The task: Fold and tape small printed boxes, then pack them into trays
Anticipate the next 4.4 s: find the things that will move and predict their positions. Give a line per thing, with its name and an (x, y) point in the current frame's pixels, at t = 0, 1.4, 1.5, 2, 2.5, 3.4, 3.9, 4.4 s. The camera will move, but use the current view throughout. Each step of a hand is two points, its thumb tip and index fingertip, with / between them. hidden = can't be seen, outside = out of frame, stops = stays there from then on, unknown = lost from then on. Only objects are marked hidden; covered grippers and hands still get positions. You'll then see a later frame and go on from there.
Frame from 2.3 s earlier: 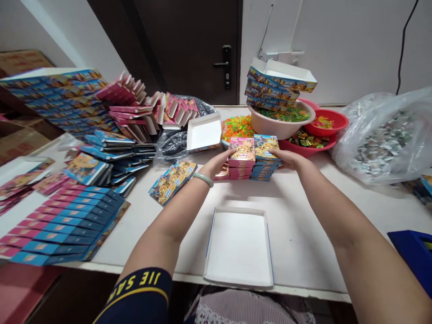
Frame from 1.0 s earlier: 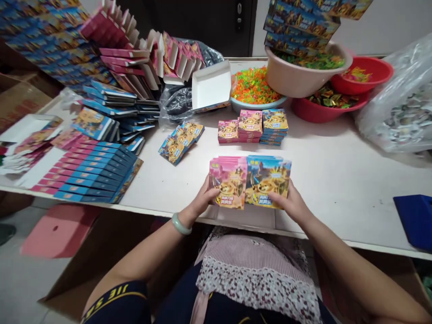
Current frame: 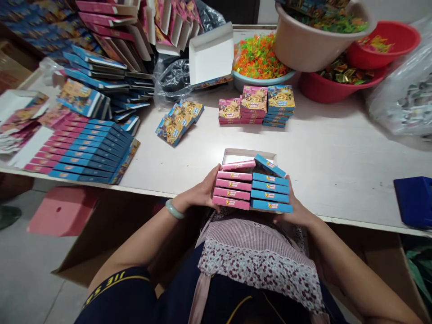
stack of pink boxes: (254, 103) (254, 103) (254, 103) (254, 103) (254, 103) (242, 108) (240, 116) (238, 119)

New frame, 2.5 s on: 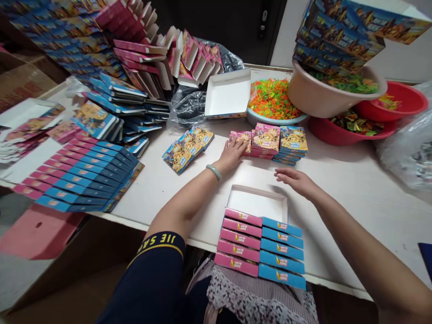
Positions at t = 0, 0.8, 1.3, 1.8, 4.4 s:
stack of pink boxes: (265, 140) (257, 146) (256, 157) (253, 159) (229, 214)
right hand: (276, 174)/(274, 171) (263, 164)/(263, 164) unknown

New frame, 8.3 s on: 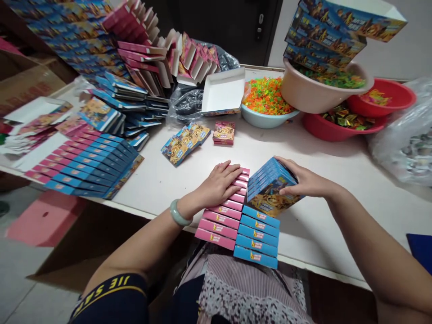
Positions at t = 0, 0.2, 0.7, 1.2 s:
stack of blue boxes: (271, 186) (265, 189) (258, 194) (260, 194)
left hand: (240, 188)/(244, 171) (240, 188)/(244, 171) (237, 187)/(240, 168) (240, 234)/(246, 196)
right hand: (276, 191)/(271, 158) (265, 193)/(260, 161) (253, 198)/(256, 166) (254, 216)/(256, 183)

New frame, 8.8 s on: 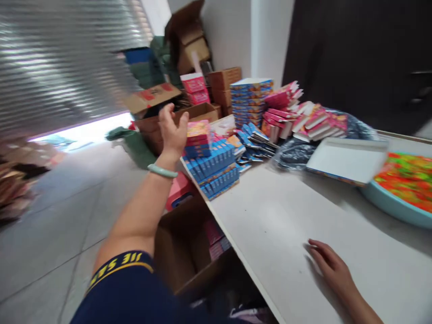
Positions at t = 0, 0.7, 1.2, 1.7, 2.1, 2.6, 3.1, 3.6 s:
empty white-lined display tray: (347, 161) (347, 161) (341, 151) (402, 147) outside stops
stack of black plastic inserts: hidden (299, 155) (296, 155) (300, 158) (304, 164) (384, 289) outside outside
left hand: (192, 116)/(189, 112) (295, 156)/(295, 149) (293, 161)/(297, 152) (293, 162)/(298, 154) (294, 170)/(304, 164) (347, 281)/(380, 306) outside outside
right hand: (313, 252)/(309, 245) (319, 227)/(313, 224) (349, 169)/(345, 171) (420, 170)/(402, 165) (426, 190)/(415, 186) (421, 309)/(416, 307) outside outside

